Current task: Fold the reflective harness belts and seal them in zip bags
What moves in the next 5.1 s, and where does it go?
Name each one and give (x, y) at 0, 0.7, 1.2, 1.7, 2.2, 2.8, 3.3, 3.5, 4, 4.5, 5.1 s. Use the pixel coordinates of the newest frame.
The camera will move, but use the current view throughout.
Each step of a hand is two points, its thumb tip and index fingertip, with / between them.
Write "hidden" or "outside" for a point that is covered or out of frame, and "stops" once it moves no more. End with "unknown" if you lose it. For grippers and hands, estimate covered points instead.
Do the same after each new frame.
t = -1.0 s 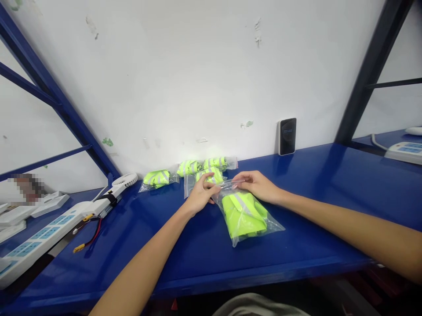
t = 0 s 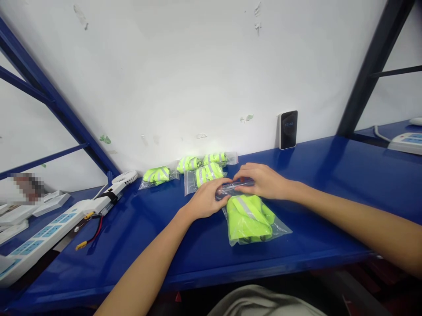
clear zip bag with neon yellow reflective harness: (250, 217) (252, 218) (252, 219) (250, 218) (250, 221) (249, 222) (247, 217) (247, 217) (257, 225) stops
left hand: (229, 197)/(234, 183) (224, 188)/(228, 188) (224, 188)/(230, 186) (229, 187)/(228, 183) (229, 187)/(226, 190) (228, 187)/(227, 182) (220, 184)/(218, 190) (221, 185)/(220, 189) (229, 188)/(229, 193) (227, 188)/(227, 191) (231, 189)/(232, 190)

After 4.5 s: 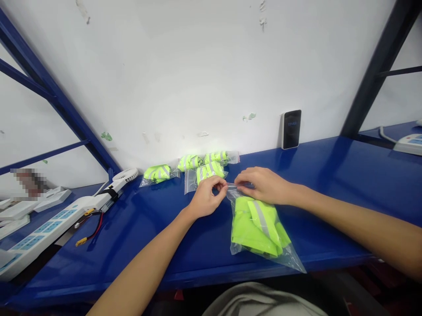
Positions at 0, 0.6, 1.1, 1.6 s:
clear zip bag with neon yellow reflective harness: (258, 226) (257, 225) (257, 226) (253, 216)
left hand: (228, 187)/(228, 190) (232, 188)/(233, 189) (233, 187)/(233, 189) (222, 181)/(221, 185)
right hand: (239, 188)/(236, 189) (239, 188)/(238, 190) (238, 187)/(237, 190) (242, 182)/(242, 184)

